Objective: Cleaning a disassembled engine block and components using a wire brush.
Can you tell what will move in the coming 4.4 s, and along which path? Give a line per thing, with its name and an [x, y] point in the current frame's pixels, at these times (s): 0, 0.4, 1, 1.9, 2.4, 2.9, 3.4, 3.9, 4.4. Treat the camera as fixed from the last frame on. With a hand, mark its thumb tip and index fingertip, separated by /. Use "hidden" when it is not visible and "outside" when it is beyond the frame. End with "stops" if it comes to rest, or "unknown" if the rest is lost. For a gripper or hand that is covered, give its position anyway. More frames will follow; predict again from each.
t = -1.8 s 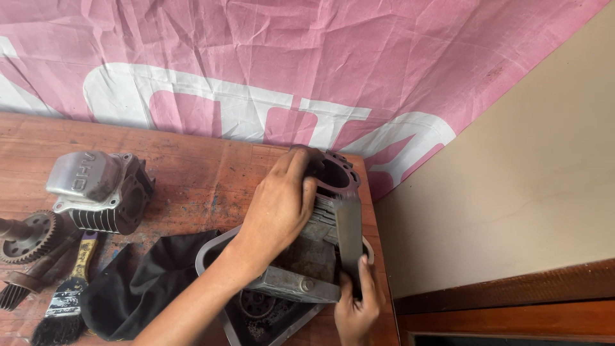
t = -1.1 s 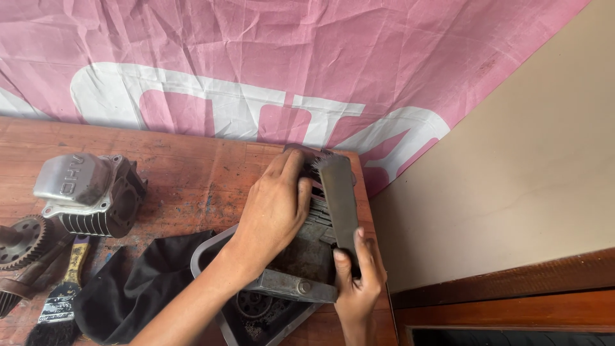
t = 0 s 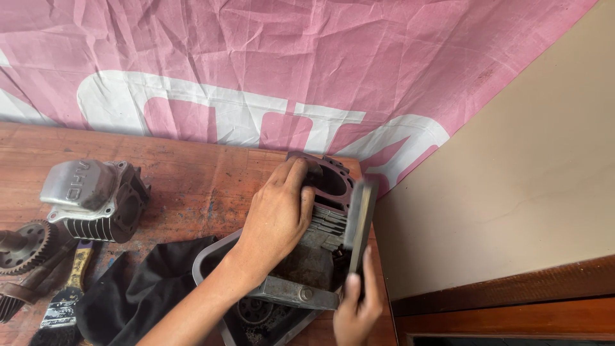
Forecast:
wire brush: [358, 235] [354, 266] [356, 267] [409, 198] [387, 222] [384, 235] [383, 228] [384, 222] [378, 222]
grey metal engine block: [309, 235] [310, 237] [309, 238] [312, 237] [313, 233] [318, 231] [323, 237] [329, 236] [321, 231]
left hand: [306, 188]/[312, 172] [306, 187]/[312, 170] [309, 190]/[311, 171] [311, 189]/[313, 170] [309, 191]/[315, 171] [310, 195]/[319, 175] [336, 197]/[317, 159] [388, 344]/[314, 274] [345, 285]/[306, 271]
right hand: [353, 278]/[369, 253] [348, 311]/[358, 285] [347, 309]/[358, 285] [391, 247]/[412, 223] [378, 261]/[396, 236] [377, 270]/[381, 247] [364, 266]/[370, 246] [363, 269]/[366, 244] [353, 262]/[360, 246]

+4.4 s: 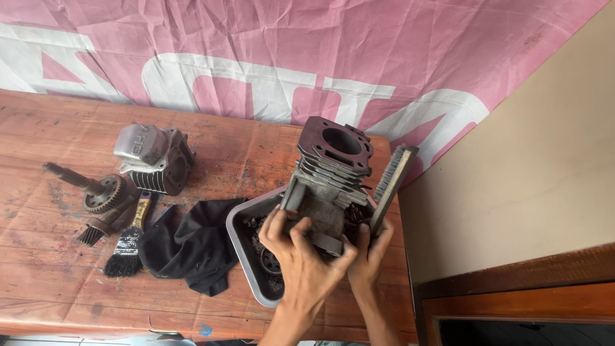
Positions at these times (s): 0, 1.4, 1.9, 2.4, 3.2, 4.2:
wire brush: [387, 192] [399, 208] [391, 211] [420, 198] [401, 104] [323, 93]
grey metal engine block: [325, 189] [293, 184] [292, 186] [287, 188] [292, 183] [278, 177]
left hand: [346, 239]/[309, 221] [259, 214]/[228, 180] [259, 215]/[226, 175] [260, 218]/[229, 183] [269, 207]/[207, 157] [230, 173]/[212, 156]
right hand: [362, 228]/[369, 214] [360, 245]/[368, 231] [363, 238]/[366, 226] [390, 222]/[381, 215] [369, 132]/[357, 118] [317, 131]/[318, 132]

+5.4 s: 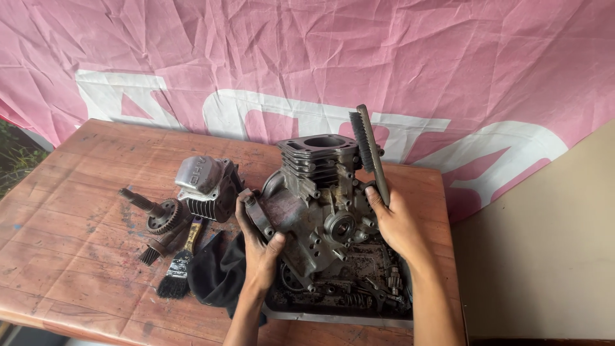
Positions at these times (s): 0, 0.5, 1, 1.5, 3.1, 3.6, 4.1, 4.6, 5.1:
wire brush: [372, 154] [383, 161] [362, 135] [333, 164] [289, 297] [299, 303] [290, 310] [297, 259] [435, 215]
grey metal engine block: [315, 207] [316, 211] [324, 226] [365, 247] [357, 259] [366, 262] [353, 269] [360, 262] [354, 257]
left hand: [287, 237]/[247, 193] [287, 244]/[249, 201] [308, 291]/[251, 263] [352, 324]/[342, 306] unknown
right hand: [369, 190]/[367, 202] [377, 195]/[374, 196] [378, 176]/[373, 177] [368, 181]/[367, 177] [316, 243]/[316, 253] [317, 257]/[322, 260] [316, 234]/[299, 260] [342, 198]/[311, 216] [418, 247]/[416, 233]

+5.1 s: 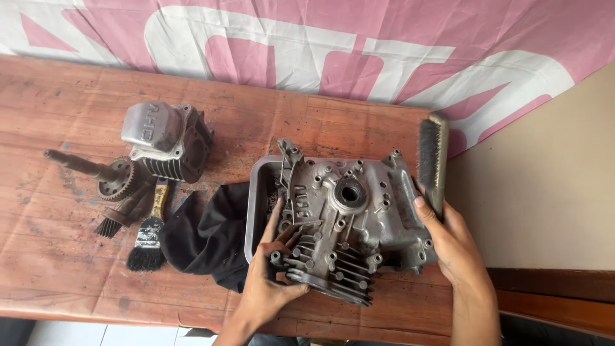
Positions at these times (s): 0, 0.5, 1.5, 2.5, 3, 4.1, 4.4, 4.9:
wire brush: [435, 168] [467, 161] [413, 126] [370, 272] [353, 274] [365, 262] [364, 254] [358, 249]
grey metal engine block: [344, 221] [350, 219] [328, 194] stops
left hand: [310, 287]/[286, 254] [313, 294]/[282, 272] [308, 268]/[278, 245] [307, 233]/[274, 207] [300, 232]/[279, 216] [318, 272]/[305, 241] [315, 266]/[310, 239] [314, 266]/[310, 239]
right hand: [417, 206]/[411, 188] [423, 213]/[421, 186] [391, 169]/[386, 152] [363, 334]/[383, 278] [348, 333]/[368, 290] [367, 320]/[383, 280] [360, 312]/[380, 274] [355, 305]/[376, 265]

